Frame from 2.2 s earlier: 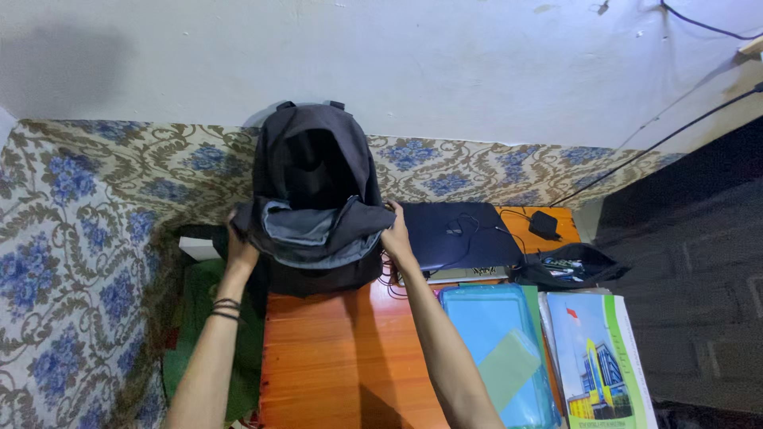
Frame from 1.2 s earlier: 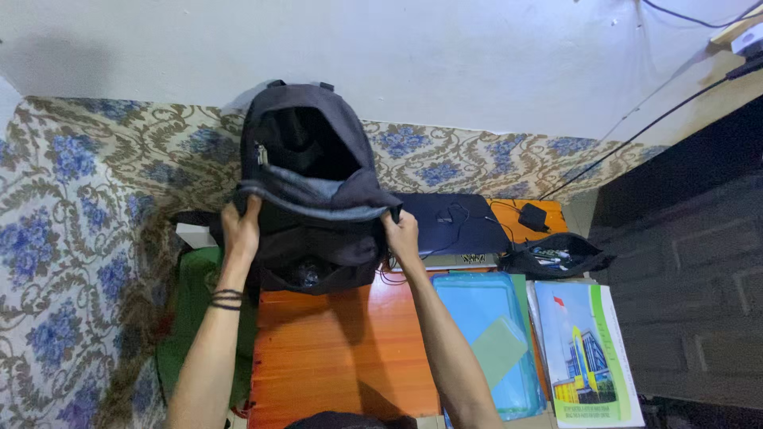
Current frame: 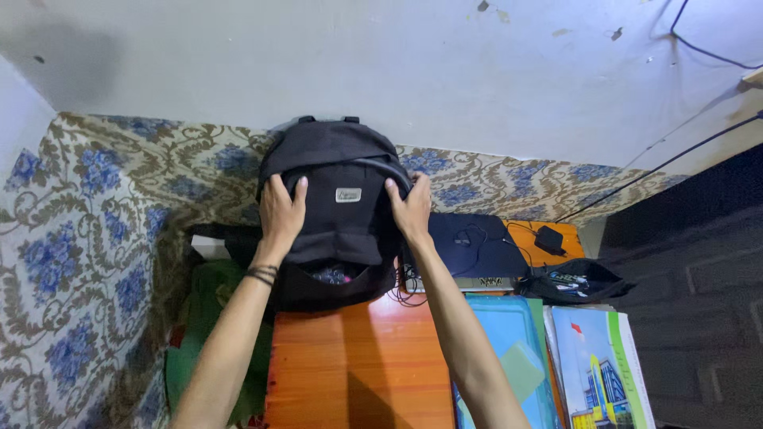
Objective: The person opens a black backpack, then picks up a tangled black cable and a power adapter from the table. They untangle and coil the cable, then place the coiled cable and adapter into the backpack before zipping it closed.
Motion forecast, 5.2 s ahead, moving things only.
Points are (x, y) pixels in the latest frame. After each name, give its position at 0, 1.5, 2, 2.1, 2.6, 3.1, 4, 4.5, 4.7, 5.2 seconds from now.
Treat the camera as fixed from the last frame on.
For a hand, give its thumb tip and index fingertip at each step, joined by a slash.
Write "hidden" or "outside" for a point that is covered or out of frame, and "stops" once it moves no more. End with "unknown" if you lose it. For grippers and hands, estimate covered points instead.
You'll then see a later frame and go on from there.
short black USB cable: (522, 250) (522, 250) (522, 250) (522, 250) (522, 250) (522, 250) (518, 258) (525, 273) (533, 272) (586, 257)
left hand: (305, 181)/(281, 174) (281, 231)/(280, 238) (283, 224)/(260, 227) (284, 224)/(259, 224) (332, 278)/(295, 264) (430, 324)/(433, 301) (456, 285)/(457, 277) (446, 272)/(443, 267) (448, 276)/(446, 271) (482, 285)/(479, 267)
right hand: (390, 182)/(413, 175) (401, 216)/(398, 226) (393, 216)/(392, 224) (393, 220)/(395, 224) (389, 252)/(417, 236) (463, 285)/(478, 275) (504, 280)/(508, 282) (528, 281)/(525, 284) (535, 278)/(532, 280) (612, 274)/(608, 277)

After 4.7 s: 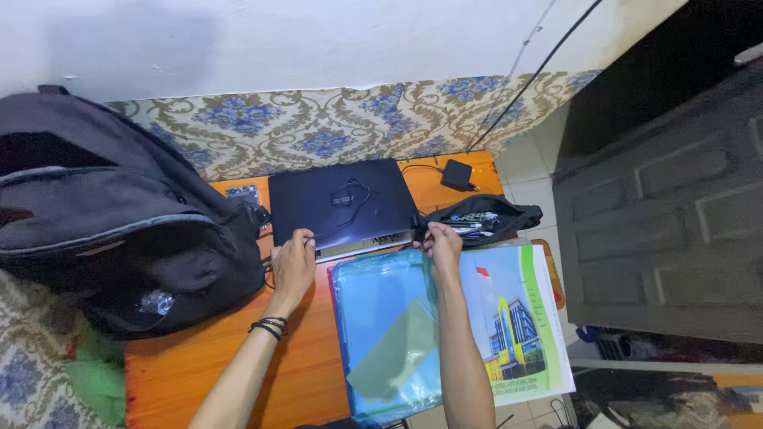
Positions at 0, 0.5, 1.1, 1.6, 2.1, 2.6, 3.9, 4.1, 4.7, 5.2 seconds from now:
short black USB cable: (424, 218) (450, 199) (433, 280) (424, 323) (395, 323) (391, 351) (403, 342) (411, 334) (425, 310) (432, 302)
left hand: (310, 242)/(309, 237) (339, 249)/(332, 229) (403, 264)/(421, 264) (378, 270)/(393, 274) (317, 255)/(333, 254) (380, 322)/(382, 322) (392, 302)/(399, 315) (396, 301)/(400, 316) (393, 284)/(404, 288) (409, 275)/(416, 279)
right hand: (431, 224)/(429, 226) (483, 215)/(480, 220) (472, 281)/(467, 286) (475, 296)/(467, 283) (461, 322)/(453, 311) (421, 316)/(415, 308) (419, 311)/(412, 306) (434, 293)/(427, 298) (441, 279)/(431, 293) (437, 293)/(430, 292)

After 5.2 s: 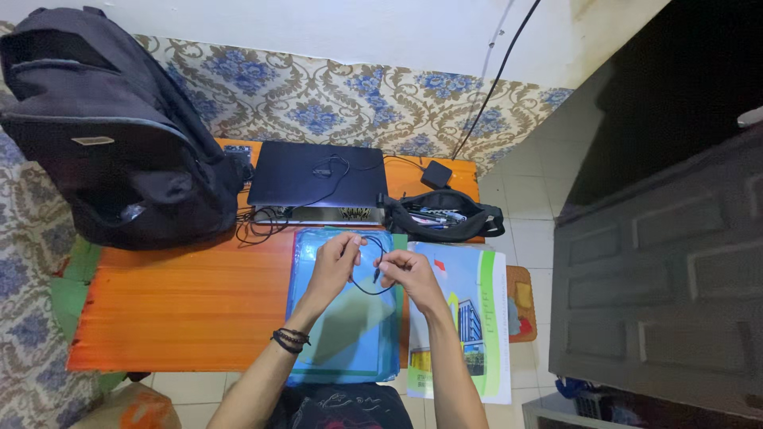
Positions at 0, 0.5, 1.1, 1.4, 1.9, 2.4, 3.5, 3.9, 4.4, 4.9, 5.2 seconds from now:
short black USB cable: (371, 265) (380, 266) (380, 266) (385, 257) (391, 250) (381, 241) (371, 253) (365, 255) (378, 261) (371, 245) (371, 250)
left hand: (357, 238)/(366, 246) (363, 250)/(371, 251) (354, 248)/(366, 246) (344, 245)/(358, 241) (369, 267)/(383, 260) (364, 244)/(367, 238) (369, 242)/(370, 234) (358, 238)/(358, 223) (360, 246)/(373, 228) (344, 233)/(346, 212) (346, 237)/(348, 216)
right hand: (382, 263)/(378, 263) (400, 258)/(398, 249) (403, 257)/(408, 261) (425, 246)/(420, 256) (425, 242)/(414, 245) (409, 249)/(401, 253) (387, 262)/(379, 263) (385, 270)/(378, 271) (398, 269)/(389, 271) (413, 264)/(405, 261) (402, 258)/(389, 251)

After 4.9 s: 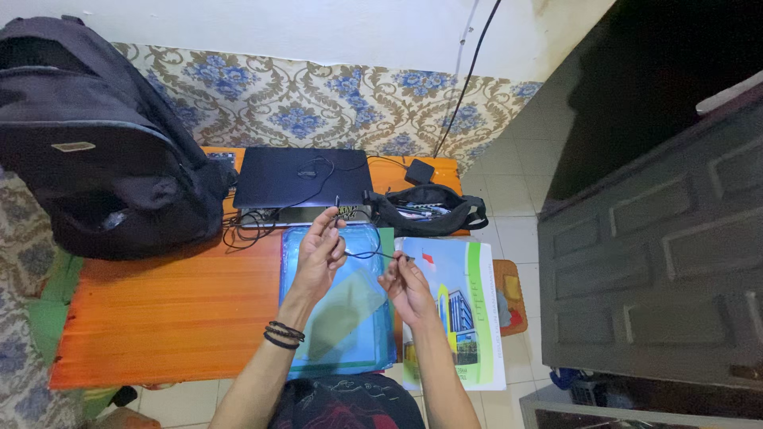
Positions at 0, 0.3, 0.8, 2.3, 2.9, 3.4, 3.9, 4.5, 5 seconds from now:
short black USB cable: (362, 242) (362, 247) (373, 259) (428, 205) hidden hidden hidden hidden hidden
left hand: (335, 231)/(336, 211) (337, 234)/(338, 214) (356, 250)/(364, 233) (412, 203)/(417, 197) (402, 214)/(401, 211) (377, 209)/(377, 196) (376, 205)/(378, 199) stops
right hand: (404, 258)/(396, 256) (393, 253)/(380, 248) (381, 259)/(367, 263) (443, 205)/(448, 192) (431, 218)/(429, 215) (395, 198)/(393, 187) (387, 204)/(392, 204) (441, 207)/(444, 204) (488, 205)/(492, 204)

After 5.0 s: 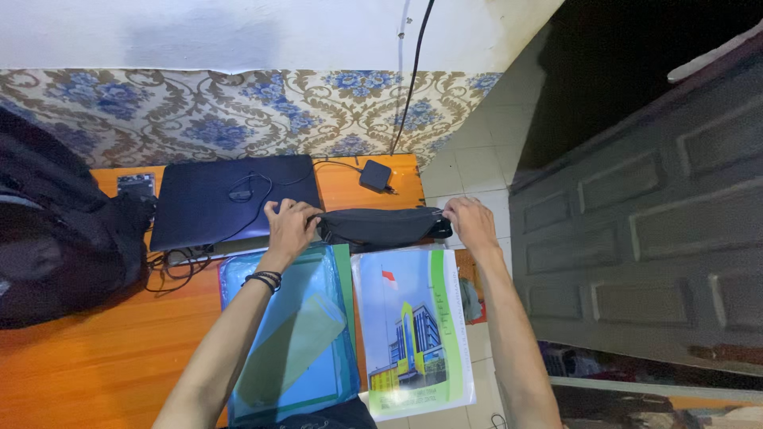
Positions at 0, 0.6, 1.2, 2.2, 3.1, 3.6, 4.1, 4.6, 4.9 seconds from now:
black power adapter with cord: (376, 176) (376, 176) (376, 176) (359, 178) stops
left hand: (317, 220)/(320, 215) (265, 277)/(262, 255) (171, 291)/(149, 264) (172, 293)/(172, 279) (170, 264)/(168, 240) (129, 257)/(134, 253) (142, 281)/(137, 284) (167, 304)/(165, 306) (159, 304)/(156, 293)
right hand: (446, 214)/(450, 212) (372, 228)/(380, 211) (224, 297)/(227, 278) (170, 307)/(181, 261) (201, 278)/(207, 284) (242, 251)/(246, 258) (199, 282)/(197, 267) (202, 298)/(206, 288) (226, 277)/(228, 278)

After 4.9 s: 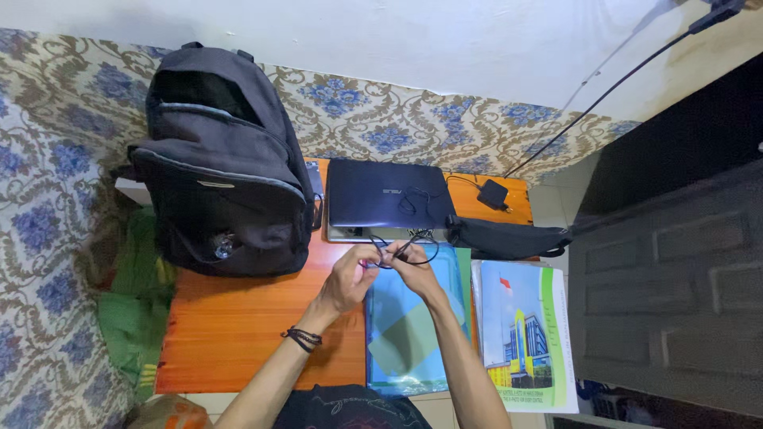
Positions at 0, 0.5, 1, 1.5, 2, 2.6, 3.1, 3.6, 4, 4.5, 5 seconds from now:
black power adapter with cord: (492, 194) (495, 193) (500, 190) (494, 189) (509, 189) (513, 188) (483, 190) (483, 188) (505, 182) (576, 208) (545, 262)
left hand: (374, 267)/(373, 258) (406, 284)/(407, 269) (442, 244)/(443, 232) (470, 228)/(468, 215) (457, 215)/(460, 228) (447, 241)/(444, 254) (438, 252)/(435, 265) (431, 250)/(432, 264) (430, 241)/(436, 257) (389, 242)/(402, 260) (318, 265)/(320, 271)
right hand: (385, 257)/(385, 257) (437, 231)/(434, 234) (556, 166)/(548, 167) (563, 161)/(558, 169) (531, 206)/(522, 206) (480, 236)/(478, 225) (477, 207)/(491, 181) (474, 208)/(489, 182) (498, 195)/(516, 170) (587, 213)/(592, 188) (566, 284)/(546, 266)

